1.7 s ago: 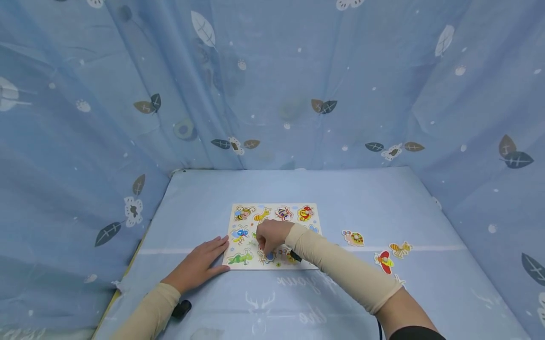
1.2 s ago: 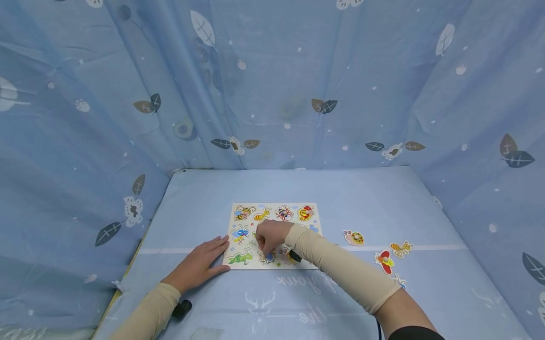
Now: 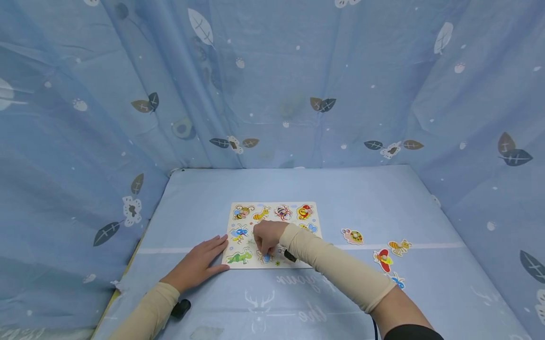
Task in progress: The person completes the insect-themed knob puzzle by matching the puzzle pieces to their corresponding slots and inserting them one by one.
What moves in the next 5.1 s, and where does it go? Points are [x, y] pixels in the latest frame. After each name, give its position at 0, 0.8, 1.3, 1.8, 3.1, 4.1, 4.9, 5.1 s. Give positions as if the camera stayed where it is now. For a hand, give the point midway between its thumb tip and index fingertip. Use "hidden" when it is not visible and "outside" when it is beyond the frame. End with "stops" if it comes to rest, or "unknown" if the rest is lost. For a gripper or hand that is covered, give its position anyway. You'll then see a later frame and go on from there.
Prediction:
snail puzzle piece: [353, 236] [353, 236] [353, 236] [354, 237] [301, 249] [290, 257] stops
right hand: [260, 255] [287, 238] [336, 225] [350, 236] [297, 249] [286, 258] [299, 248] [317, 241]

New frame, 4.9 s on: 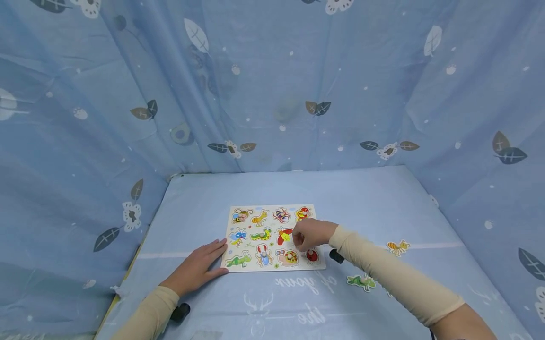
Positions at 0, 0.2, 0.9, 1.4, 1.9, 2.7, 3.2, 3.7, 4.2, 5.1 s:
orange ant puzzle piece: [398, 247] [398, 247] [398, 247] [395, 248] [383, 239] [282, 218] [261, 219] stops
right hand: [297, 250] [315, 242] [386, 243] [393, 248] [380, 239] [280, 216] [259, 218] stops

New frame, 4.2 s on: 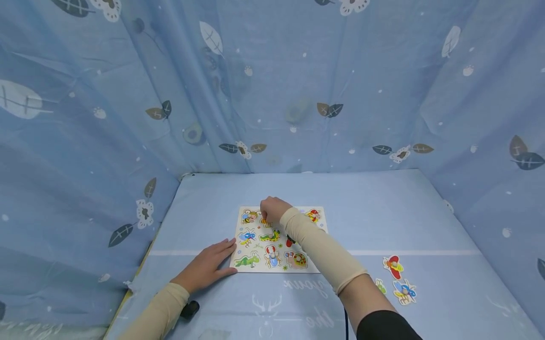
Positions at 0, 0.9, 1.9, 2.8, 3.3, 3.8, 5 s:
red-winged firefly puzzle piece: [393, 266] [393, 266] [393, 266] [395, 266] [363, 247] [312, 232] [293, 237]
right hand: [264, 219] [268, 219] [365, 240] [390, 266] [359, 246] [308, 231] [288, 237]

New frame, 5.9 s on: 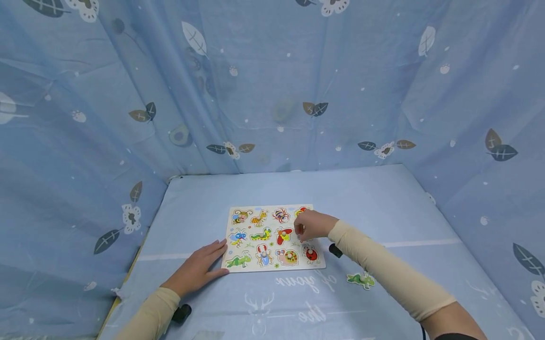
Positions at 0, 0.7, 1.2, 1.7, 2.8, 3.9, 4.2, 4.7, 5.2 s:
green mantis puzzle piece: [361, 280] [361, 280] [358, 279] [314, 256] [237, 261] stops
right hand: [297, 239] [354, 273] [358, 280] [317, 257] [234, 261] [248, 253] [297, 243] [372, 266] [387, 282]

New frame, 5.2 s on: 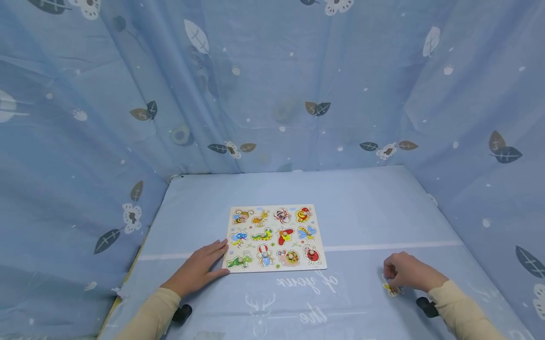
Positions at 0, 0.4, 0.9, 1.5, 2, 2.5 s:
blue and yellow mosquito puzzle piece: [392, 285] [392, 287] [362, 265] [288, 231] [240, 239] hidden
right hand: [389, 284] [391, 286] [359, 264] [285, 234] [242, 238] unknown

